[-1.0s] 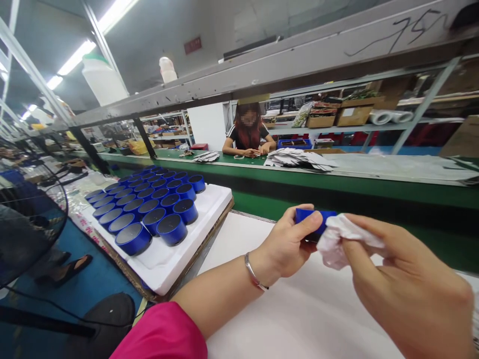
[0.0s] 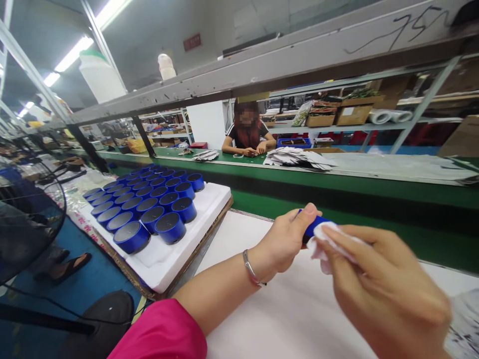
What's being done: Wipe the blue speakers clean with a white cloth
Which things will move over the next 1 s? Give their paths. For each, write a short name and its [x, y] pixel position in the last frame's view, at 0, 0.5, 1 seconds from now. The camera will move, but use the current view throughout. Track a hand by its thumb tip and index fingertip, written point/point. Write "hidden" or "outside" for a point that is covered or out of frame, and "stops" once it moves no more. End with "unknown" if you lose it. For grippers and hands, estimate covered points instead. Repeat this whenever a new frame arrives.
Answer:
white cloth: [329, 245] [320, 253] [318, 256]
left hand: [325, 198]/[320, 217] [323, 206]/[319, 218] [325, 208]/[320, 215]

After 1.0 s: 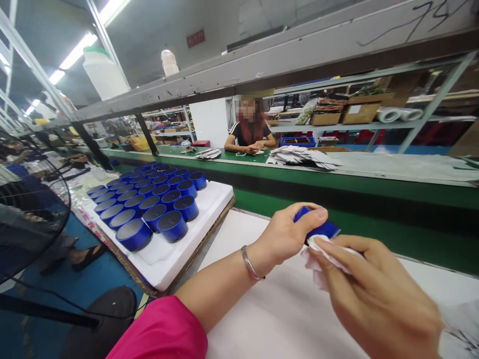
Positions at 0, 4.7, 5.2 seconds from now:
round blue speaker: [317, 225] hidden [263, 190]
round blue speaker: [186, 207] hidden [331, 229]

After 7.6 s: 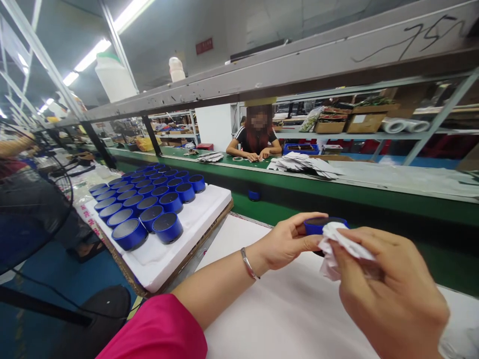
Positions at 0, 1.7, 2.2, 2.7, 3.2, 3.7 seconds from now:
white cloth: [338, 249] hidden [369, 246] [312, 251] [355, 252] [364, 259]
round blue speaker: [326, 234] [318, 232] [313, 235] [305, 231] [305, 229] [318, 241]
left hand: [339, 254]/[331, 218] [307, 208]/[324, 220] [290, 207]/[328, 231] [290, 207]/[313, 227] [302, 224]/[316, 213] [331, 262]/[332, 220]

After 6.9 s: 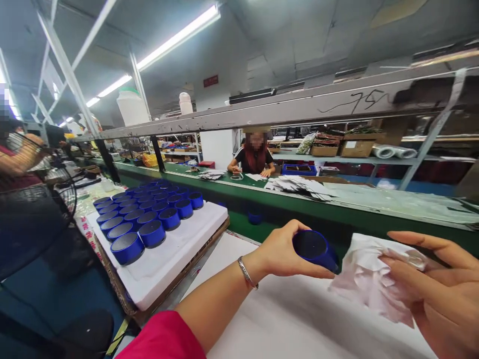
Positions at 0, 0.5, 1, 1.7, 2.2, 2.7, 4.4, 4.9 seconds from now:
white cloth: [376, 276] [359, 267] [349, 261] [339, 283] [334, 277] [352, 272] hidden hidden
round blue speaker: [315, 251] [318, 251] [319, 254] [323, 260] [325, 272] [329, 268] [323, 264] [332, 268]
left hand: [333, 285]/[313, 237] [341, 288]/[336, 237] [337, 289]/[331, 240] [339, 292]/[338, 253] [348, 306]/[344, 262] [344, 297]/[337, 255] [339, 291]/[339, 252] [361, 312]/[340, 248]
right hand: [367, 246]/[383, 233] [336, 250]/[346, 247] [344, 265]/[334, 253] [338, 271]/[327, 264] [343, 271]/[326, 263] [342, 265]/[332, 261] unknown

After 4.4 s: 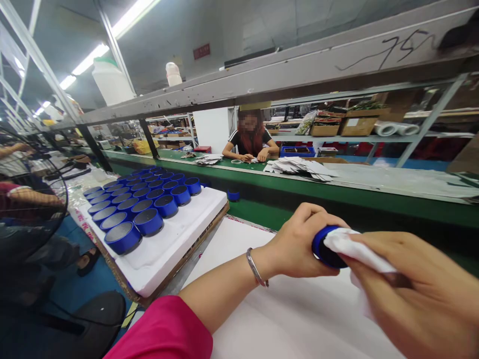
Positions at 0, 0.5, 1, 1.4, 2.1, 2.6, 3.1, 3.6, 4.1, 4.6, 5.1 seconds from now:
white cloth: hidden hidden hidden [389, 247] [337, 244] [382, 250] [346, 246] [340, 246] [339, 246] [357, 245] [344, 249]
round blue speaker: [332, 246] [342, 250] [330, 228] [343, 233] [321, 221] [323, 220] [321, 223] [323, 222] [320, 222] [316, 218] [321, 223]
left hand: [346, 271]/[348, 233] [371, 292]/[349, 229] [342, 231]/[327, 210] [333, 215]/[341, 216] [333, 205]/[322, 207] [325, 196]/[325, 209] [332, 205]/[319, 208] [332, 205]/[319, 205] [330, 204]/[314, 207] [327, 201]/[315, 203] [329, 206]/[316, 205]

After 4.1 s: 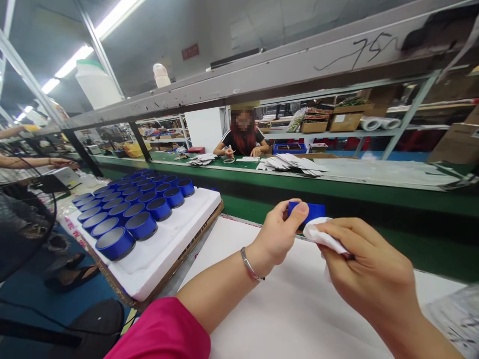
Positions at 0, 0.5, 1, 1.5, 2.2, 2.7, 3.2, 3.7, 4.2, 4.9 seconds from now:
white cloth: [324, 237] [340, 235] [329, 239] [365, 237] [351, 235] [363, 234] [359, 234] [357, 234] [351, 233] [308, 236]
round blue speaker: [307, 215] [303, 212] [308, 216] [315, 216] [309, 215] [316, 218] [317, 218] [310, 220] [310, 215] [308, 216]
left hand: [314, 198]/[302, 202] [312, 195]/[302, 198] [314, 200]/[304, 200] [310, 193]/[318, 201] [301, 193]/[310, 201] [309, 204]/[314, 203] [312, 201]/[319, 206] [313, 202]/[312, 214] [299, 197]/[320, 208] [296, 193]/[310, 214]
right hand: [330, 231]/[314, 227] [330, 226]/[323, 226] [328, 226]/[321, 225] [342, 219]/[349, 219] [332, 222]/[331, 222] [340, 215]/[345, 214] [334, 215]/[340, 215] [334, 216]/[340, 215] [334, 220]/[339, 218] [315, 236]/[295, 232]

